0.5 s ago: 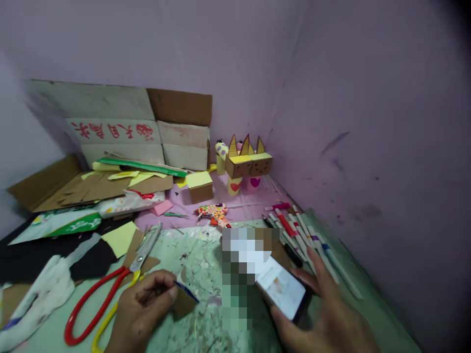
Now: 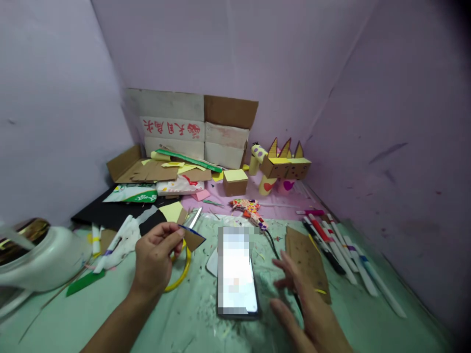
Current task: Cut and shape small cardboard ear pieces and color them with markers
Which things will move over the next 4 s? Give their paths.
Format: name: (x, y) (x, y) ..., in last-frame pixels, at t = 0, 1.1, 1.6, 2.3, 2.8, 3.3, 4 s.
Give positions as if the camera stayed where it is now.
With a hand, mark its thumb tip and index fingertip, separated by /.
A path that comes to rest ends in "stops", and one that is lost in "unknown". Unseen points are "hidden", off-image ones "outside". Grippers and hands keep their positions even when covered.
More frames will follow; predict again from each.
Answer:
blue and brown cardboard triangle: (193, 239) (196, 246) (201, 256) stops
left hand: (185, 230)/(180, 229) (191, 238)/(186, 237) (196, 245)/(191, 245) stops
right hand: (273, 302)/(279, 257) (286, 281)/(269, 266) (232, 307)/(226, 271) (259, 314)/(244, 288) (243, 329)/(231, 286) (243, 305)/(235, 270) (217, 312)/(250, 265)

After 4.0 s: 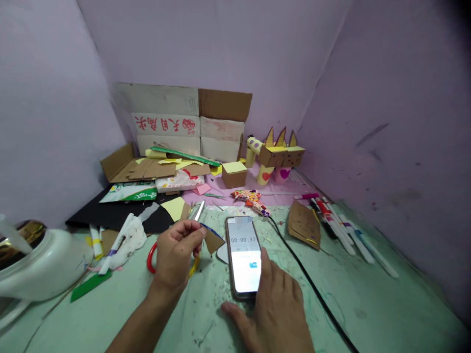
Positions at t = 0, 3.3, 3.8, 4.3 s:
blue and brown cardboard triangle: (213, 241) (244, 253) (248, 253) (246, 256)
right hand: (232, 297)/(260, 247) (243, 255)/(242, 254) (251, 258)/(250, 252) (250, 255)/(247, 255)

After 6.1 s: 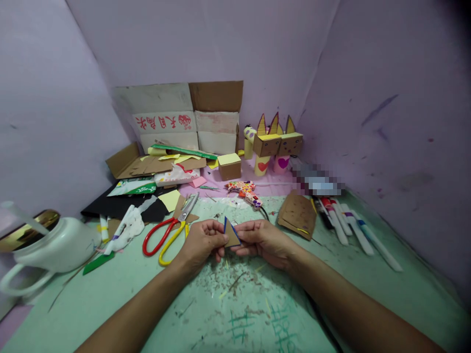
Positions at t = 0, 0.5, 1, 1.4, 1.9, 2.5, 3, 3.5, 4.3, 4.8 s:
left hand: (234, 237)/(225, 234) (235, 237)/(226, 234) (231, 228)/(228, 237) (233, 241)/(226, 243) (232, 242)/(226, 243) (232, 245)/(226, 244) (237, 246)/(230, 247) (234, 241)/(230, 245) (235, 248)/(230, 248) (224, 223)/(227, 237)
right hand: (235, 236)/(230, 235) (233, 236)/(230, 234) (237, 235)/(238, 232) (236, 240)/(235, 236) (234, 240)/(237, 235) (236, 244)/(238, 237) (237, 239)/(242, 240) (236, 236)/(243, 239) (235, 237)/(241, 239) (237, 232)/(245, 234)

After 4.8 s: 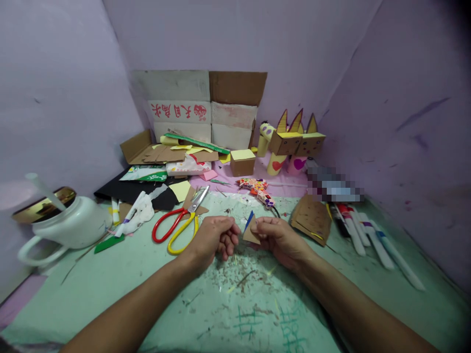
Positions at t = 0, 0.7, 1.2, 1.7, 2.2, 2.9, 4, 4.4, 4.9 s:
blue and brown cardboard triangle: (251, 230) (247, 231) (253, 225) (247, 229) (244, 232) (237, 222) (240, 239) (238, 240) (247, 270)
white and brown cardboard triangle: hidden hidden (239, 226) (238, 226) hidden hidden hidden hidden (244, 270)
left hand: (237, 218)/(239, 232) (251, 241)/(238, 237) (240, 229)/(234, 232) (240, 229)/(236, 234) (247, 233)/(239, 236) (241, 222)/(231, 229) (245, 229)/(239, 231) (243, 229)/(237, 234) (242, 258)/(243, 254)
right hand: (250, 229)/(258, 231) (248, 233)/(255, 234) (252, 220)/(254, 223) (243, 226)/(246, 229) (239, 231)/(246, 235) (241, 232)/(239, 230) (239, 244)/(241, 244) (238, 246)/(240, 244) (255, 273)/(241, 273)

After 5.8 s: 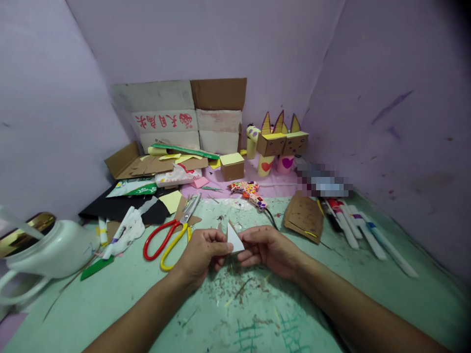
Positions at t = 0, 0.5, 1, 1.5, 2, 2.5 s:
right hand: (242, 239)/(235, 241) (236, 244)/(240, 242) (235, 242)/(241, 241) (235, 244)/(241, 240) (235, 244)/(240, 242) (242, 250)/(236, 240)

